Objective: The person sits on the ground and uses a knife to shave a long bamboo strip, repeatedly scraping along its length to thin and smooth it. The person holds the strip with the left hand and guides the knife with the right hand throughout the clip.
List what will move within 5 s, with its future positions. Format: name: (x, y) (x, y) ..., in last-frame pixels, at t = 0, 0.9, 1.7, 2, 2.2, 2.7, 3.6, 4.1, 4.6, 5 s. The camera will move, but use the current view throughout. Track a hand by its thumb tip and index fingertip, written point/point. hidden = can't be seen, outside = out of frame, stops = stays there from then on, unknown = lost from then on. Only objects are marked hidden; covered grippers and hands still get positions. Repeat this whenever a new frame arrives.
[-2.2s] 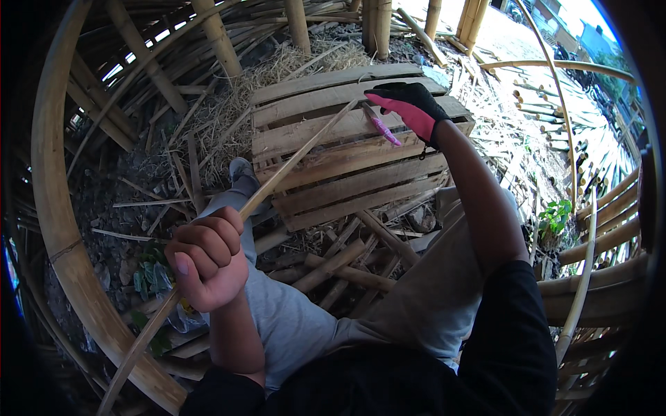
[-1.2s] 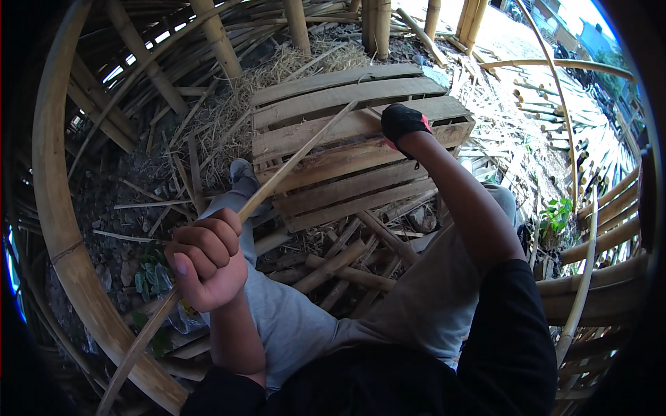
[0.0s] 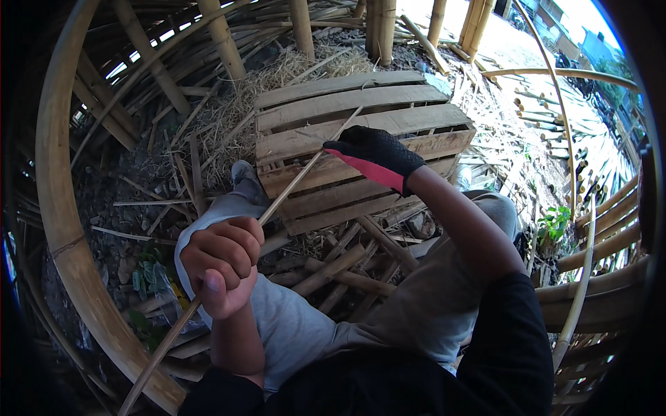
long flat bamboo strip: hidden (259, 213) (269, 219) (268, 224) (271, 217) (242, 211) (271, 221) (263, 219) (251, 215) (238, 215)
knife with pink handle: (331, 147) (324, 161) (304, 199) (311, 178) (323, 159) (290, 197) (325, 171) (311, 189) (318, 146) (285, 180)
right hand: (336, 153)/(327, 143) (332, 172)/(319, 161) (313, 208)/(305, 193) (320, 190)/(312, 185) (333, 181)/(318, 170) (303, 205)/(288, 191) (340, 180)/(324, 169) (324, 176)/(315, 166) (333, 168)/(312, 153) (309, 181)/(285, 170)

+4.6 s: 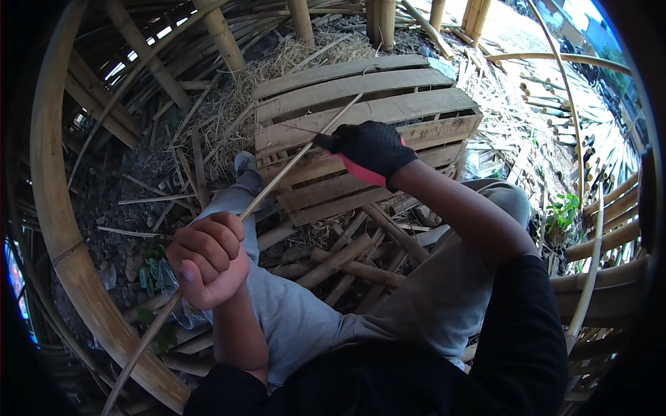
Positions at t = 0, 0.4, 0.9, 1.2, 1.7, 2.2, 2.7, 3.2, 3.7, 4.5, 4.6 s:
long flat bamboo strip: (248, 211) (235, 211) (232, 212) (232, 211) (176, 286) (181, 278) (183, 278) (182, 285) (242, 210) (243, 213) (239, 206)
knife with pink handle: (318, 134) (285, 172) (298, 153) (303, 148) (318, 147) (335, 111) (344, 107) (333, 126) (285, 181) (280, 176) (287, 159)
left hand: (185, 263)/(208, 279) (168, 251)/(193, 271) (164, 251)/(188, 272) (168, 252)/(194, 271) (182, 247)/(210, 268) (188, 242)/(218, 259) (193, 243)/(220, 258) (189, 252)/(217, 269) (181, 254)/(205, 272) (189, 262)/(204, 276) (180, 251)/(200, 268)
right hand: (335, 157)/(313, 142) (310, 172)/(286, 161) (313, 164)/(297, 156) (326, 150)/(308, 148) (331, 150)/(327, 144) (342, 123)/(356, 129) (356, 119)/(351, 108) (349, 133)/(355, 137) (300, 192)/(310, 187) (296, 192)/(285, 183) (302, 179)/(286, 171)

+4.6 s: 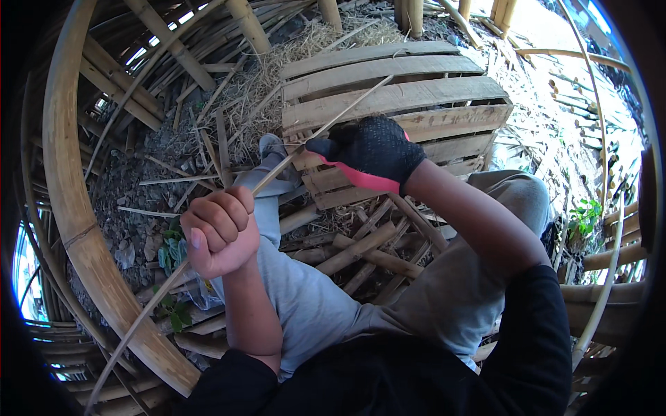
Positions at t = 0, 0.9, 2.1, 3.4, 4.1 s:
long flat bamboo strip: (258, 189) (267, 204) (283, 204) (242, 196) (279, 212)
knife with pink handle: (310, 142) (302, 167) (357, 119) (307, 168) (324, 180)
left hand: (194, 234)/(215, 252) (214, 262)/(229, 271) (261, 285)/(244, 274) (206, 254)/(214, 260) (277, 297)/(260, 284)
right hand: (325, 163)/(309, 154) (321, 179)/(307, 163) (371, 130)/(361, 123) (327, 181)/(326, 169) (346, 175)/(329, 141)

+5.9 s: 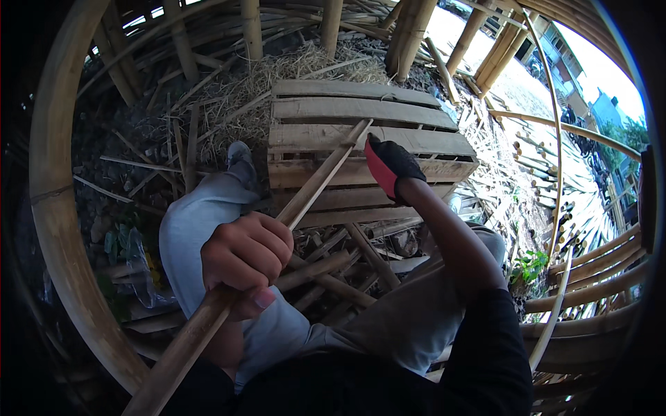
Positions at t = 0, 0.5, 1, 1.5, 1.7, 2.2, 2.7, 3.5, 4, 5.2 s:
long flat bamboo strip: (286, 218) (289, 214) (271, 235) (269, 234) (268, 234) (261, 224) (286, 278) (281, 221) (263, 225) (249, 226)
knife with pink handle: (363, 149) (371, 134) (338, 168) (328, 159) (353, 135) (371, 121) (303, 174) (326, 159) (320, 164) (359, 136)
left hand: (277, 297)/(248, 284) (275, 294)/(247, 286) (229, 322)/(220, 312) (226, 326)/(217, 316) (221, 322)/(214, 312) (195, 323)/(199, 310) (279, 407)/(257, 356) (228, 310)/(225, 293) (216, 331)/(211, 295) (182, 306)/(196, 295)
right hand: (364, 145)/(368, 150) (378, 131)/(378, 150) (347, 183)/(339, 176) (342, 168)/(325, 157) (361, 142)/(356, 139) (375, 135)/(373, 132) (304, 190)/(307, 162) (337, 165)/(335, 147) (328, 161)/(327, 159) (370, 135)/(383, 162)

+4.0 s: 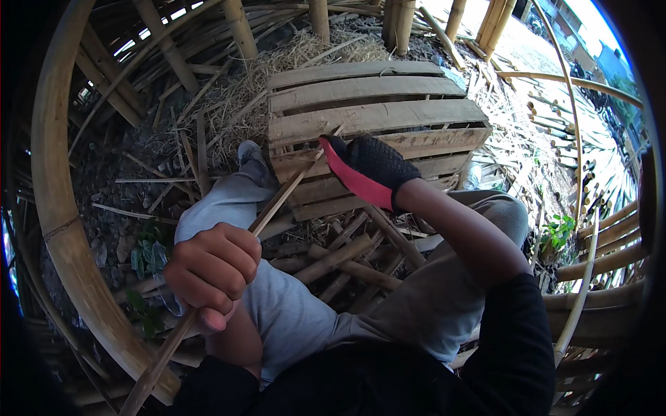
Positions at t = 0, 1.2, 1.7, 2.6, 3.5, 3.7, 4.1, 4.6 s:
long flat bamboo strip: (257, 227) (242, 230) (213, 219) (226, 209) (233, 207) (238, 203) (265, 199) (290, 213)
knife with pink handle: (323, 154) (361, 119) (337, 123) (411, 104) (386, 79) (381, 89) (364, 130) (301, 186)
left hand: (212, 336)/(218, 300) (179, 314)/(204, 301) (157, 297)/(193, 294) (157, 268)/(192, 281) (162, 246)/(199, 268) (161, 234)/(196, 261) (200, 224)/(228, 252) (246, 268)/(251, 272)
right hand: (329, 150)/(330, 148) (371, 115)/(391, 142) (360, 143)/(348, 120) (418, 119)/(418, 105) (406, 89)/(397, 80) (457, 92)/(457, 88) (374, 147)/(374, 145) (321, 190)/(327, 182)

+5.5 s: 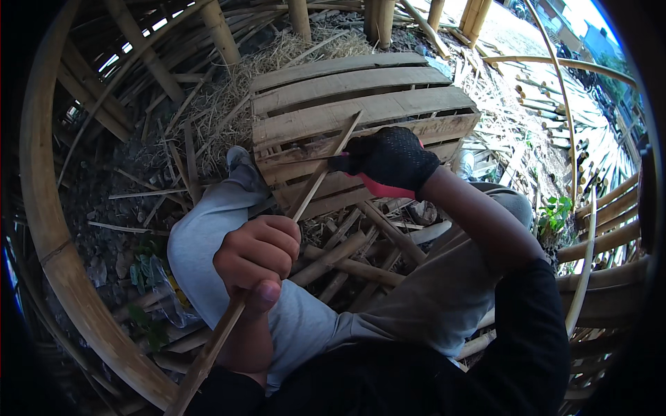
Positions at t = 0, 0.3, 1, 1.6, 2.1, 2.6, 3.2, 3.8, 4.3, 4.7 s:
long flat bamboo strip: (295, 218) (296, 219) (284, 221) (274, 218) (260, 210) (258, 210) (255, 207) (182, 176) (182, 184) (197, 198)
knife with pink handle: (328, 158) (345, 144) (354, 130) (360, 124) (353, 116) (350, 118) (366, 96) (343, 98) (336, 98) (331, 101)
left hand: (274, 295)/(261, 285) (282, 309)/(264, 292) (266, 311)/(257, 294) (231, 289)/(239, 287) (190, 255)/(222, 278) (186, 247)/(215, 270) (176, 231)/(206, 260) (235, 167)/(229, 143) (198, 258)/(197, 264) (192, 253)/(192, 259)
right hand: (345, 171)/(337, 166) (342, 159)/(347, 153) (355, 141)/(368, 139) (363, 131)/(379, 140) (351, 124)/(363, 134) (352, 128)/(357, 128) (369, 109)/(377, 110) (328, 114)/(342, 98) (321, 113)/(335, 99) (323, 117)/(333, 93)

